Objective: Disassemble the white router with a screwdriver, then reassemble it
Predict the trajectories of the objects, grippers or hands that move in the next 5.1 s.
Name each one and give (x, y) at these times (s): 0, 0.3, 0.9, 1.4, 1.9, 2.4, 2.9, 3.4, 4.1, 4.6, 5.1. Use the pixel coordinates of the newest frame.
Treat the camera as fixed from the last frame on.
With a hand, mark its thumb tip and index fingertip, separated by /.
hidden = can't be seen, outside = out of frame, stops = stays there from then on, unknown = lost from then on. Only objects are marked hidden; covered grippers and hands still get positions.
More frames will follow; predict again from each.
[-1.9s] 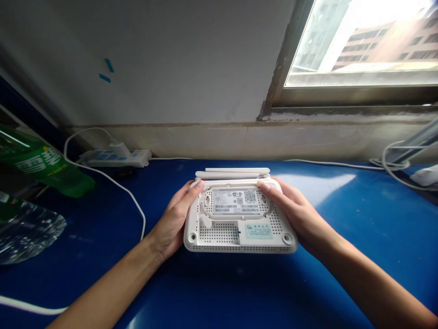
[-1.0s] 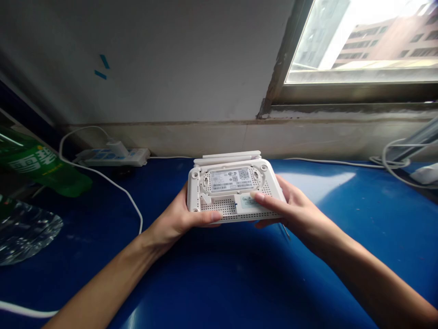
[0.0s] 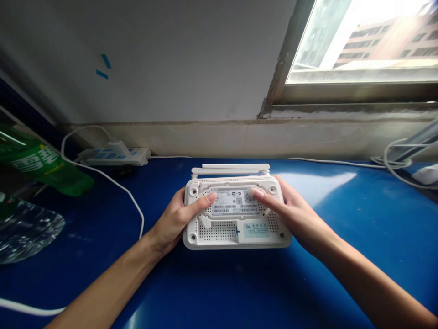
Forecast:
white router: (236, 211) (239, 213) (241, 221) (236, 213) (220, 213) (223, 214) stops
clear purple screwdriver handle: hidden hidden hidden hidden (268, 194) (266, 196) (276, 176) (243, 204) (234, 210) (223, 199) (228, 200)
metal screwdriver shaft with red collar: (286, 230) (286, 230) (286, 230) (286, 230) (286, 230) (282, 225) (294, 195) (266, 208) (259, 211) (285, 174) (311, 181)
left hand: (219, 197)/(222, 185) (221, 199)/(222, 185) (215, 187)/(225, 191) (211, 181)/(216, 184) (206, 182)/(209, 186) (204, 191)/(195, 196) (206, 191)/(207, 192) (227, 214)/(236, 189) (222, 212)/(232, 206) (217, 202)/(222, 196) (222, 208)/(227, 199)
right hand: (250, 188)/(252, 183) (253, 188)/(254, 186) (259, 182)/(255, 190) (257, 180)/(253, 189) (273, 182)/(276, 187) (265, 198)/(259, 190) (275, 174)/(274, 167) (256, 205)/(252, 204) (252, 211)/(247, 217) (274, 181)/(267, 185) (277, 179)/(277, 181)

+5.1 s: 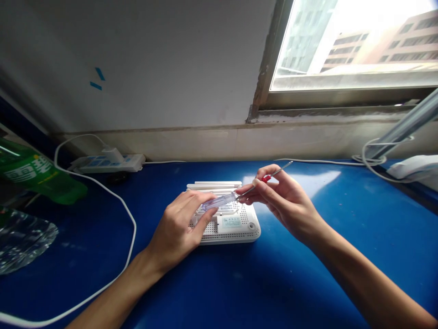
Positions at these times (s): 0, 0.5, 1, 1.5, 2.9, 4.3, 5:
clear purple screwdriver handle: (218, 201) (219, 201) (222, 206) (221, 205) (283, 181) (322, 193) (320, 192)
metal screwdriver shaft with red collar: (266, 179) (268, 177) (255, 196) (242, 197) (261, 173) (297, 203) (294, 202)
left hand: (213, 209)/(217, 200) (213, 209)/(217, 201) (217, 213)/(222, 205) (216, 213)/(220, 205) (219, 217)/(227, 210) (255, 235)/(257, 201) (255, 232)/(256, 201)
right hand: (257, 179)/(260, 181) (257, 178)/(261, 181) (237, 208)/(241, 202) (242, 195)/(242, 195) (264, 184)/(258, 177) (304, 201)/(300, 199) (301, 197)/(294, 195)

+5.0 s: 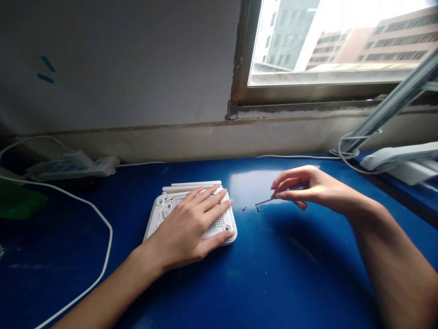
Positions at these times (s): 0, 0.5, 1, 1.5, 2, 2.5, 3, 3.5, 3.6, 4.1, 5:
clear purple screwdriver handle: (294, 189) (270, 187) (265, 190) (252, 183) (236, 180) (218, 177) (220, 176) (219, 181) (219, 177) (218, 178) (226, 181)
metal screwdriver shaft with red collar: (269, 200) (244, 191) (237, 194) (233, 194) (225, 195) (215, 196) (217, 194) stops
small black screw: (244, 209) (228, 193) (225, 198) (224, 200) hidden hidden hidden hidden hidden hidden hidden
left hand: (230, 234)/(234, 202) (227, 225)/(220, 189) (226, 226)/(220, 188) (219, 241)/(221, 192) (200, 259)/(209, 197) (199, 256)/(208, 197) (201, 254)/(208, 198) stops
right hand: (276, 196)/(272, 192) (252, 191)/(251, 185) (241, 193)/(242, 188) (240, 194)/(232, 192) (219, 183)/(194, 176) (208, 183)/(206, 165) (212, 175)/(206, 163) (217, 173)/(207, 162) (221, 172)/(206, 158) (218, 177)/(203, 160) (218, 180)/(212, 169)

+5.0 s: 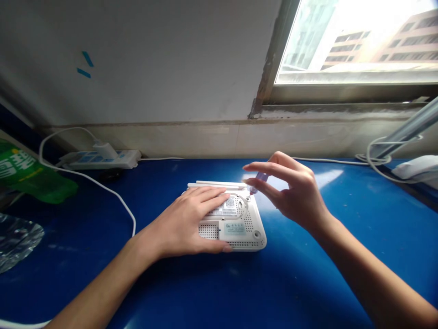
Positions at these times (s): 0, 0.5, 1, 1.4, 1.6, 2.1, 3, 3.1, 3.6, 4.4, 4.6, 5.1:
white router: (221, 218) (221, 218) (222, 218) (218, 207) (219, 206) (218, 203) (217, 205) (216, 206) (221, 213) (219, 205) stops
clear purple screwdriver handle: (259, 180) (261, 180) (261, 182) (282, 171) (305, 173) (302, 193) (300, 172) (304, 164) (290, 171) (299, 164) (293, 167) (266, 186)
metal screwdriver shaft with red collar: (251, 194) (252, 195) (253, 195) (259, 187) (263, 190) (264, 193) (262, 187) (268, 187) (286, 197) (273, 198) (269, 198) (256, 207)
small black screw: hidden hidden hidden hidden hidden hidden hidden hidden (284, 209) (265, 211) (261, 209) (254, 213)
left hand: (230, 252)/(230, 195) (230, 253)/(232, 195) (220, 253)/(229, 194) (213, 233)/(225, 189) (211, 228)/(225, 188) (212, 224)/(226, 187) (213, 230)/(220, 189) (214, 235)/(220, 189) (227, 246)/(224, 192) (231, 237)/(222, 186) stops
right hand: (250, 179)/(244, 168) (248, 184)/(246, 170) (247, 192)/(243, 172) (260, 189)/(266, 156) (271, 188)/(296, 149) (266, 197)/(280, 170) (267, 186)/(297, 147) (272, 185)/(298, 145) (279, 187)/(280, 163) (277, 184)/(294, 148) (273, 187)/(288, 151) (252, 204)/(256, 171)

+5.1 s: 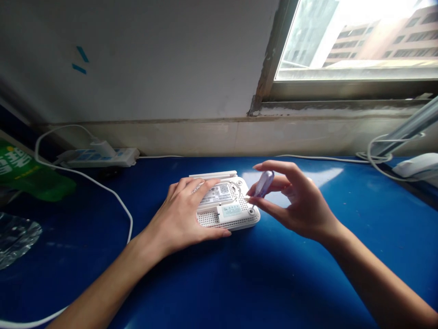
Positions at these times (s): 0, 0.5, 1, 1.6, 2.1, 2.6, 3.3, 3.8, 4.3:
clear purple screwdriver handle: (264, 184) (258, 189) (258, 190) (262, 192) (265, 194) (262, 193) (258, 193) (261, 197) (261, 197)
right hand: (250, 202)/(254, 168) (256, 197)/(249, 173) (260, 191)/(244, 170) (257, 193)/(248, 180) (256, 196)/(250, 182) (252, 194)/(246, 178) (256, 195)/(247, 183) (253, 198)/(245, 185) (254, 198)/(243, 187)

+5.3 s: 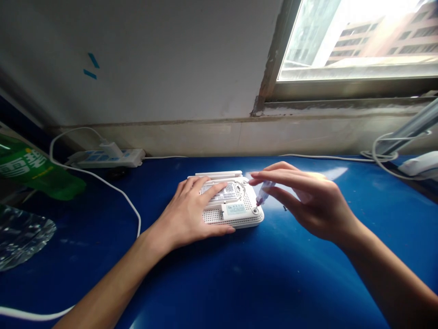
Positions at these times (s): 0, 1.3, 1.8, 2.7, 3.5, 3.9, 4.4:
right hand: (266, 191)/(250, 175) (265, 192)/(249, 174) (263, 196)/(249, 176) (256, 202)/(251, 193) (263, 201)/(249, 175) (254, 204)/(244, 187) (253, 200)/(245, 184)

